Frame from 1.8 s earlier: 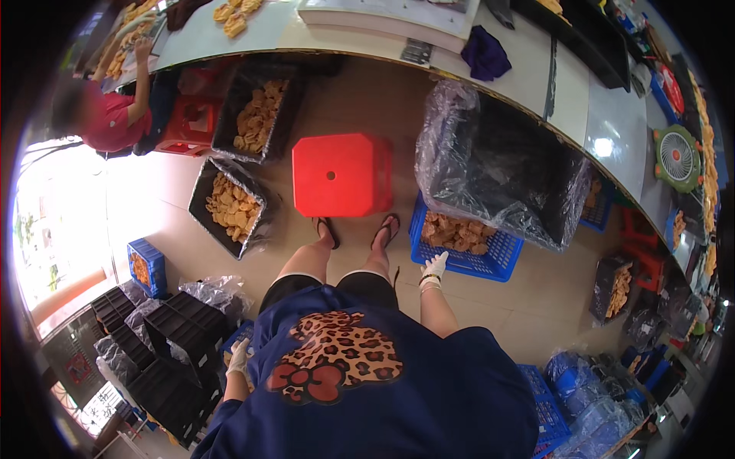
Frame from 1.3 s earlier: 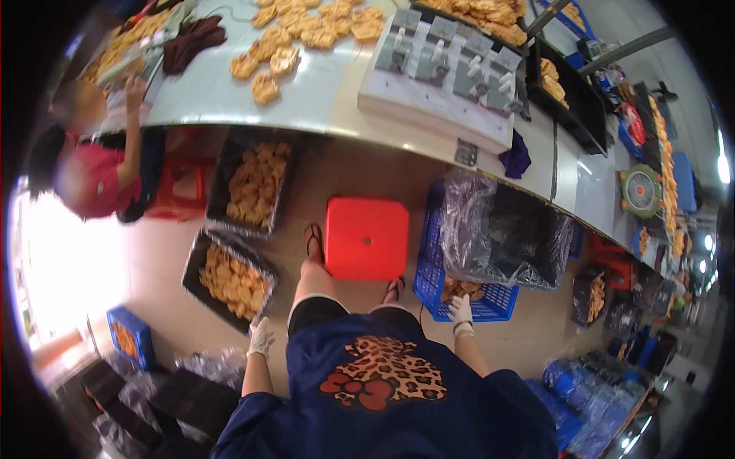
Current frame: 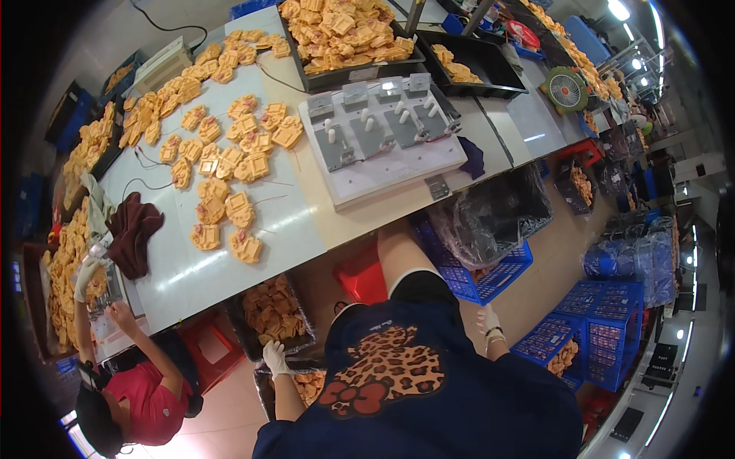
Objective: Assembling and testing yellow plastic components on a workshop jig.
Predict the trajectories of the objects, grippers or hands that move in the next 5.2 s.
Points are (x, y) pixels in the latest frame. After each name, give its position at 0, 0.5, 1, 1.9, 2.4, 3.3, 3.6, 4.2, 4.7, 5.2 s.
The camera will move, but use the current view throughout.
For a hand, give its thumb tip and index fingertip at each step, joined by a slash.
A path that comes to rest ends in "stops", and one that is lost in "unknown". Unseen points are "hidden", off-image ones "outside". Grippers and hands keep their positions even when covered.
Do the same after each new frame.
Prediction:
yellow plastic gearbox: (245, 246) (245, 246) (245, 246) (245, 246) (243, 251) (346, 219) (333, 203) (322, 130) (328, 139) (328, 139)
yellow plastic gearbox: (239, 209) (239, 209) (239, 209) (239, 209) (239, 209) (239, 209) (239, 209) (239, 209) (249, 211) (259, 214)
left hand: (268, 341)/(269, 338) (274, 323)/(275, 320) (274, 254)/(277, 253) (307, 275)/(307, 273) (252, 247)/(230, 243) (308, 228)/(306, 219) (330, 209)/(298, 207) (324, 123)/(309, 108) (284, 141)/(253, 131) (244, 215)/(246, 199)
right hand: (487, 302)/(475, 312) (528, 220)/(527, 225) (442, 303)/(439, 307) (456, 278)/(455, 281) (410, 197)/(403, 190) (349, 217)/(345, 202) (349, 205)/(346, 183) (351, 197)/(343, 175) (386, 183)/(387, 151) (387, 173)/(384, 155)

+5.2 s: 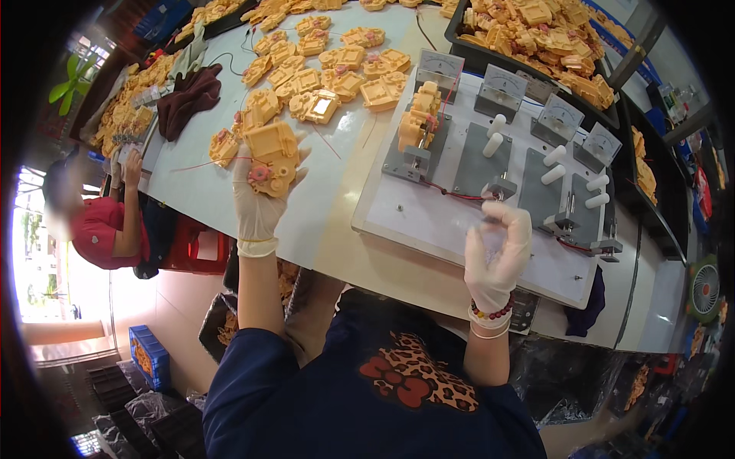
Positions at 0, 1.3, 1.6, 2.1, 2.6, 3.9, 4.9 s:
yellow plastic gearbox: (272, 158) (500, 144) stops
yellow plastic gearbox: (315, 106) hidden (315, 110) (307, 150) (535, 137) (559, 174) (559, 174)
yellow plastic gearbox: (342, 83) (342, 83) (342, 83) (342, 83) hidden (340, 85) (421, 141)
left hand: (248, 145)/(278, 130) (445, 50)/(428, 28) (333, 119)/(318, 88) (261, 145)/(296, 118) (581, 127)/(557, 108) (345, 109)/(340, 77) (417, 174)/(419, 108)
right hand: (471, 231)/(487, 202) (522, 273)/(559, 241) (562, 287)/(594, 260) (539, 245)/(564, 222) (532, 255)/(554, 233) (586, 334)/(604, 314) (589, 266)/(613, 245)

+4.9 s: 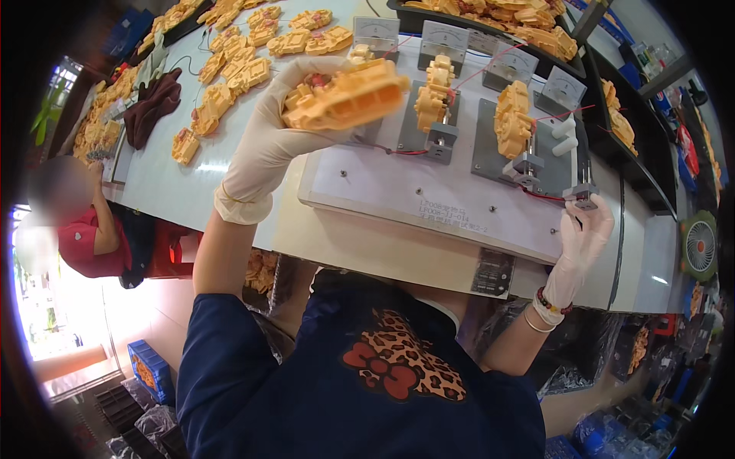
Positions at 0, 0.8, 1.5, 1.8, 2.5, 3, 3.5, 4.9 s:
yellow plastic gearbox: (345, 96) (576, 154) (570, 146) stops
left hand: (343, 128)/(343, 66) (565, 139)/(580, 132) (365, 169)/(367, 168) (359, 165)/(340, 179) (419, 194)/(414, 192) (418, 197)/(414, 194) (418, 192)/(413, 191) (419, 198)/(415, 195)
right hand: (565, 217)/(589, 193) (552, 224)/(576, 210) (544, 229)/(550, 234) (542, 233)/(553, 223) (479, 216)/(491, 214) (502, 216)/(510, 208) (492, 213)/(501, 202) (490, 217)/(497, 213)

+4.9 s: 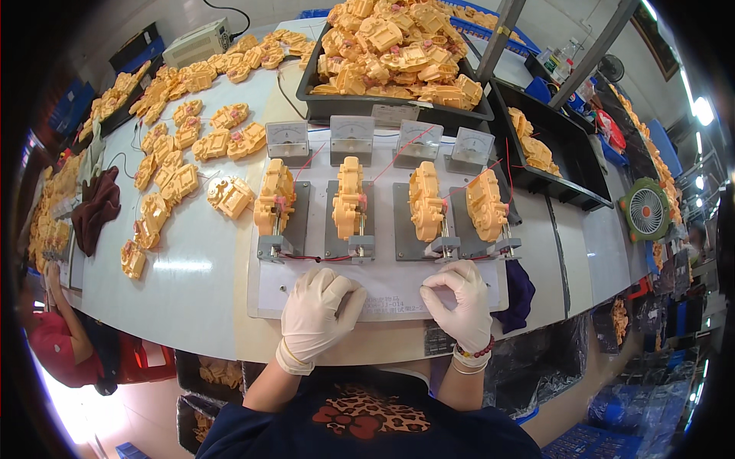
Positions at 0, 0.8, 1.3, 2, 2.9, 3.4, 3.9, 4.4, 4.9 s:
left hand: (356, 293)/(352, 292) (356, 293)/(353, 292) (356, 294)/(352, 291) (354, 294)/(352, 290) (326, 292)/(324, 281) (280, 282)/(274, 271) (276, 267)/(272, 270) stops
right hand: (425, 290)/(431, 286) (426, 291)/(430, 283) (426, 290)/(430, 281) (426, 290)/(430, 280) (428, 286)/(438, 280) (485, 287)/(494, 282) (498, 291)/(513, 270) (530, 287)/(543, 270) (485, 278)/(461, 259)

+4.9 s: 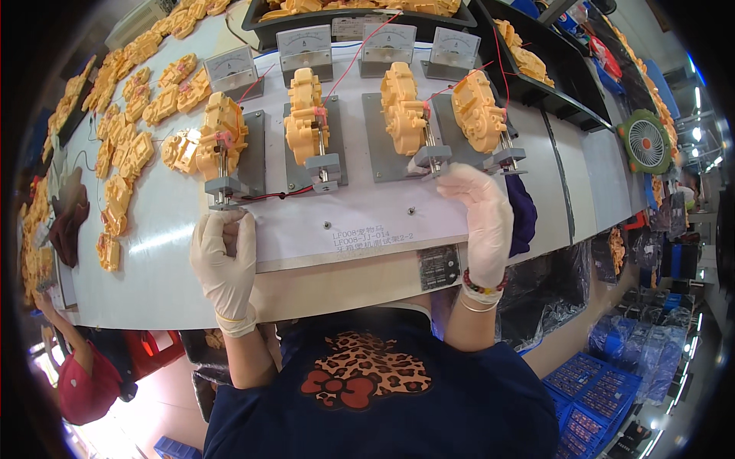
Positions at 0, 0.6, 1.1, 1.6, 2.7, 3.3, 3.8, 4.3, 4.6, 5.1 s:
right hand: (484, 197)/(451, 176) (538, 197)/(478, 152) (504, 205)/(528, 173) (499, 199)/(503, 196) (500, 198)/(503, 198) (557, 202)/(538, 179) (580, 227)/(584, 202) (554, 210)/(535, 177) stops

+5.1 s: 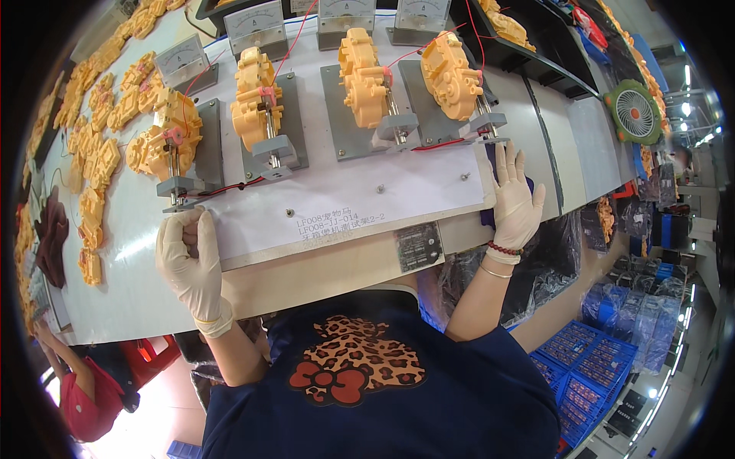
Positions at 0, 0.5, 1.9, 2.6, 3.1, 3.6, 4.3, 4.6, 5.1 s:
left hand: (204, 215)/(201, 217) (206, 216)/(202, 217) (204, 215)/(203, 217) (210, 216)/(206, 218) (215, 221)/(209, 236) (296, 207)/(289, 208) (221, 225)/(216, 229) (220, 226)/(217, 239) (219, 229)/(215, 236)
right hand: (542, 182)/(525, 148) (547, 184)/(537, 152) (475, 178)/(498, 144) (503, 168)/(512, 146) (463, 175)/(466, 167) (387, 195)/(390, 174) (338, 243)/(317, 230) (310, 223)/(296, 207) (298, 217)/(294, 194)

